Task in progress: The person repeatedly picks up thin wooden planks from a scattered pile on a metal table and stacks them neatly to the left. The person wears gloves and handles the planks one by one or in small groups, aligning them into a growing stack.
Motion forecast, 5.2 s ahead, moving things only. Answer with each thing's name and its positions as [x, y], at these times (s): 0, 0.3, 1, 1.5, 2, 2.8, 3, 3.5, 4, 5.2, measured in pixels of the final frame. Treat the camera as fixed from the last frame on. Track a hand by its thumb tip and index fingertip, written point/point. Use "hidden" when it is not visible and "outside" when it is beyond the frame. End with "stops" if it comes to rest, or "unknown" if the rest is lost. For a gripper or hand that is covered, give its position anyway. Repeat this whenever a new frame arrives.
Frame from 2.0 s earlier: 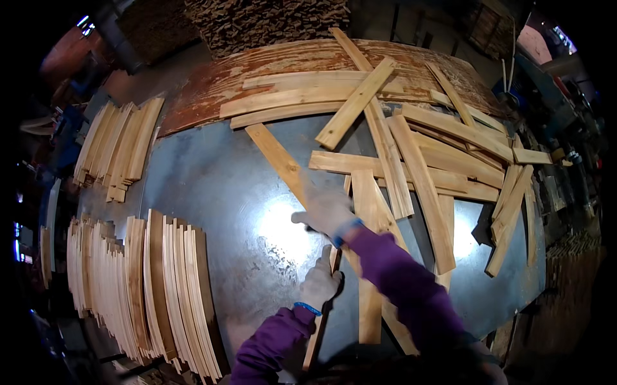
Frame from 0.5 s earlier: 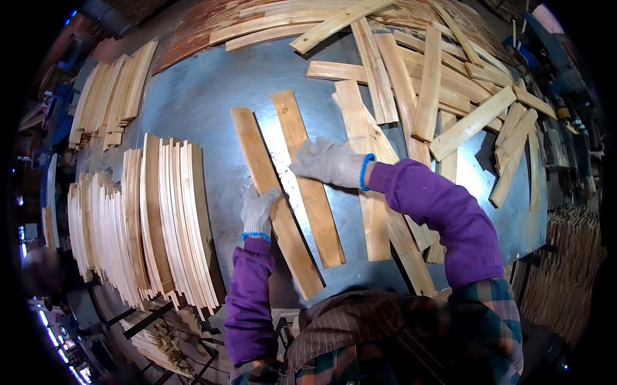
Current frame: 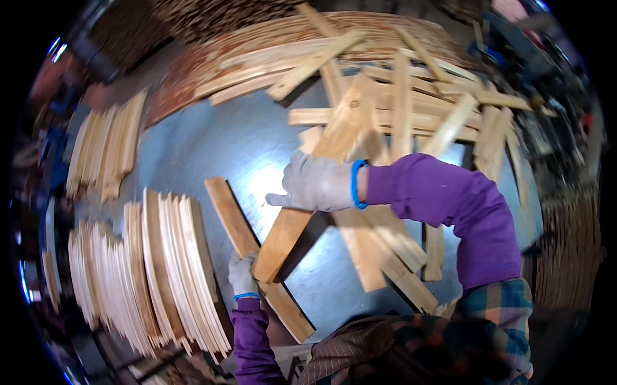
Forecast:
brown wooden plank: [258, 262] [303, 228] [334, 219] [355, 213] [378, 203] [350, 226] [338, 232] [302, 216] [275, 197] [290, 219]
orange-brown wooden plank: [313, 178] [515, 235] [504, 266] hidden hidden hidden hidden hidden hidden hidden
pale plank with a dark knot: [386, 226] [386, 226] [386, 226] [386, 226] [425, 168] [409, 191] [392, 181] [297, 211] [282, 199] [300, 216]
yellowish knotted plank: [316, 64] [316, 64] [316, 64] [316, 64] [316, 64] [316, 64] [316, 64] [316, 64] [309, 92] [310, 212]
left hand: [250, 252]/[246, 245] [296, 214]/[298, 209] [379, 187]/[375, 180] [350, 197]/[348, 187] [367, 197]/[360, 190] [344, 217]/[337, 212] [329, 224]/[321, 219] [303, 212]/[282, 213] [292, 216]/[253, 210] [314, 207]/[271, 204]
right hand: [310, 196]/[290, 191] [511, 232]/[513, 205] [511, 262]/[508, 262] [515, 273]/[511, 269] [433, 196]/[436, 169] [406, 221]/[410, 187] [402, 223]/[408, 188] [294, 140]/[298, 143] [303, 123]/[298, 123] [328, 263]/[329, 255]

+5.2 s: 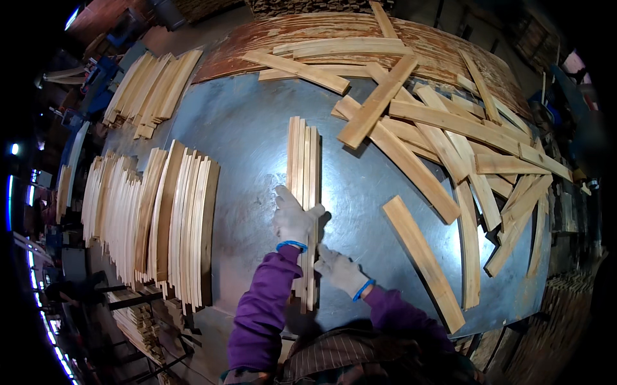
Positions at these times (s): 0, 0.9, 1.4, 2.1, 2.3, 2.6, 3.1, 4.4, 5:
brown wooden plank: [293, 212] [278, 241] [246, 249] [207, 226] hidden hidden hidden hidden hidden
pale plank with a dark knot: [304, 212] [288, 233] [257, 244] [213, 226] hidden hidden hidden hidden hidden
yellowish knotted plank: [313, 212] [297, 231] [265, 242] [221, 226] hidden hidden hidden hidden hidden
tan wooden plank: [379, 99] [379, 99] [379, 99] [379, 99] [379, 99] [315, 85] [295, 188] [288, 200] [285, 232]
light wooden plank: [405, 157] [405, 157] [405, 157] [405, 157] [368, 113] [370, 111] [301, 181] [296, 199] [293, 233]
wooden plank with a round knot: hidden [462, 198] [462, 198] [462, 198] [462, 198] [462, 198] [462, 198] [404, 189] [348, 219]
left hand: [322, 208]/[283, 190] [264, 225]/[267, 220] [252, 236]/[248, 233] [271, 185]/[246, 163] [308, 124]/[289, 103] [306, 120]/[295, 103] [311, 234]/[309, 225] [301, 222]/[280, 217] [304, 241]/[291, 237]
right hand: [316, 264]/[321, 257] [296, 248]/[307, 233] [269, 260]/[279, 254] [307, 161]/[316, 138] [388, 145]/[389, 114] [401, 150]/[402, 127] [305, 206]/[315, 196] [392, 229]/[416, 211] [365, 232]/[339, 230]

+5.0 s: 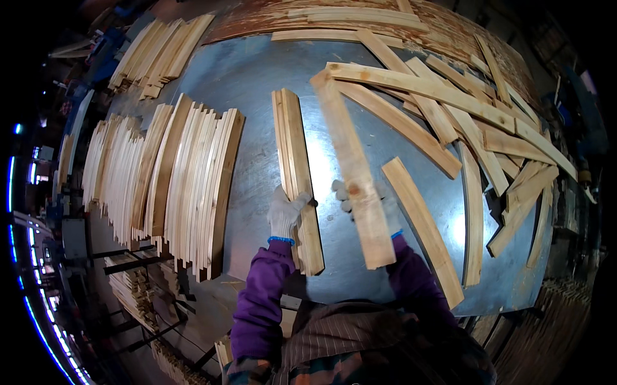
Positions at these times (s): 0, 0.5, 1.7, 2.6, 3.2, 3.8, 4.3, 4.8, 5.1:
tan wooden plank: [289, 181] [294, 185] [295, 192] [297, 196] [285, 198] [232, 184] [230, 184] hidden hidden
light wooden plank: [297, 179] [301, 184] [301, 192] [305, 197] [290, 198] [238, 183] [236, 186] hidden hidden
wooden plank with a round knot: [355, 168] [315, 184] [308, 192] [311, 198] [296, 197] [244, 183] [242, 188] hidden hidden
long tan plank: hidden hidden [345, 190] [283, 213] [272, 212] [224, 210] [221, 194] hidden hidden
long light wooden plank: hidden hidden hidden hidden hidden hidden hidden [409, 95] [433, 92]
long pale knotted plank: [424, 89] [424, 89] [424, 89] [424, 89] [424, 89] [424, 89] [424, 89] [449, 85] [440, 61]
left hand: [307, 195]/[294, 192] [313, 198]/[288, 187] [314, 193]/[283, 188] [277, 182]/[285, 181] [268, 206]/[267, 202] [245, 237]/[234, 227] [242, 235]/[220, 213] [363, 103]/[355, 69] [357, 94]/[355, 65]
right hand: [372, 184]/[345, 183] [323, 221]/[325, 214] [339, 190]/[339, 193] [289, 217]/[307, 210] [286, 216]/[294, 208] [241, 226]/[254, 219] [264, 196]/[270, 186] [435, 112]/[440, 77] [440, 101]/[448, 72]

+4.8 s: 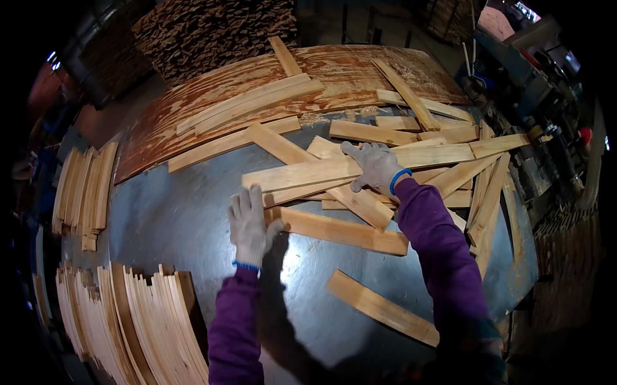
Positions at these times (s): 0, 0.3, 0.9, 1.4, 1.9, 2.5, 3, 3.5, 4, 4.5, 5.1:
long light wooden plank: [323, 186] [347, 164] [267, 272] [248, 319] [240, 317] [237, 313] [232, 305] [230, 303] [238, 309] [254, 328] [263, 325]
long pale knotted plank: [362, 167] [340, 141] [351, 251] [251, 319] [235, 318] [233, 316] [235, 306] [233, 303] [241, 309] [252, 333] [264, 328]
reddish wooden plank: hidden hidden hidden hidden hidden [314, 177] [245, 318] [248, 314] [251, 315] [256, 339] [256, 337]
pale wooden plank: hidden hidden hidden hidden hidden hidden [337, 193] [320, 184] [250, 317] [249, 356] [245, 354]
left hand: [277, 224]/[253, 191] [270, 208]/[255, 176] [280, 360]/[301, 346] [302, 358]/[283, 350] [260, 354]/[257, 342] [259, 352]/[262, 341] [269, 339]/[248, 337] [271, 336]/[239, 336] [274, 334]/[242, 330] [257, 354]/[259, 337] [241, 350]/[241, 345]
right hand: [358, 190]/[349, 146] [358, 175]/[356, 133] [357, 227]/[333, 231] [241, 331]/[254, 301] [325, 226]/[312, 204] [329, 191]/[328, 176] [284, 357]/[287, 346] [319, 199]/[314, 163] [229, 289]/[244, 266] [253, 333]/[262, 325] [262, 332]/[267, 330]

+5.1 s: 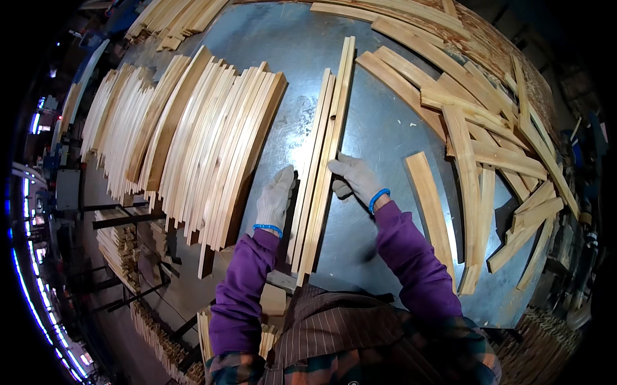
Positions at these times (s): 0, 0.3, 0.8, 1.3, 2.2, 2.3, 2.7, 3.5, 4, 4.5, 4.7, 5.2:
long light wooden plank: [326, 164] [327, 166] [289, 165] [273, 159] hidden hidden hidden hidden hidden hidden hidden hidden
long pale knotted plank: [330, 164] [331, 166] [294, 166] [278, 159] hidden hidden hidden hidden hidden hidden hidden hidden
reddish wooden plank: [314, 168] [320, 169] [282, 166] [262, 161] hidden hidden hidden hidden hidden hidden hidden hidden
pale wooden plank: [308, 167] [313, 168] [270, 166] [244, 163] hidden hidden hidden hidden hidden hidden hidden hidden
wide bundle of pale planks: hidden hidden hidden [244, 165] [247, 167] [255, 164] [279, 157] [156, 106] [107, 125] [122, 129] [120, 117] [120, 117]
left hand: [292, 172]/[287, 173] [337, 190]/[299, 167] [291, 204]/[268, 184] [255, 218]/[243, 191] [214, 221]/[193, 218] [225, 223]/[211, 220] [241, 164]/[236, 152] [121, 123]/[134, 105] [92, 125]/[100, 123] [119, 125]/[116, 121] [103, 117]/[103, 113] [304, 71]/[304, 65]
right hand: [330, 163]/[328, 169] [331, 159]/[330, 169] [286, 182]/[295, 183] [267, 182]/[276, 183] [272, 175]/[280, 175] [283, 169]/[291, 167] [320, 149]/[325, 135] [171, 64]/[183, 48] [108, 112]/[129, 91] [122, 121]/[138, 115] [148, 104]/[158, 90] [435, 118]/[454, 97]

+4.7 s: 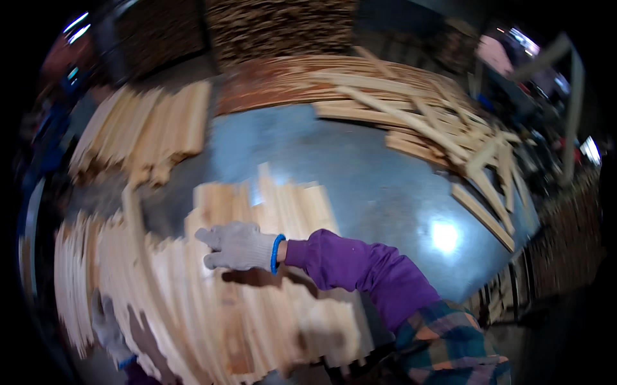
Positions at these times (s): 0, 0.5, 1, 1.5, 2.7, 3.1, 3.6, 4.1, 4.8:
long yellowish plank: hidden [410, 122] [433, 114] [362, 173] [388, 206] [390, 215] [394, 217] [398, 221] [387, 217]
tan wooden plank: hidden [403, 118] [421, 122] [386, 157] [412, 211] [408, 217] [411, 219] [419, 222] [409, 222]
light wooden plank: hidden hidden hidden hidden [462, 153] [452, 159] [457, 166] [441, 186] [411, 221]
left hand: [106, 294]/[100, 286] [395, 166]/[379, 162] [441, 138]/[428, 142] [383, 193]/[367, 189] [411, 212]/[376, 211] [412, 217]/[376, 214] [415, 215]/[384, 214] [418, 230]/[394, 233] [407, 236]/[376, 231]
right hand: [217, 258]/[214, 234] [445, 160]/[445, 140] [450, 168]/[448, 156] [396, 187]/[388, 176] [430, 248]/[416, 237] [454, 156]/[445, 144] [461, 168]/[445, 152] [421, 173]/[416, 184] [479, 183]/[492, 178]

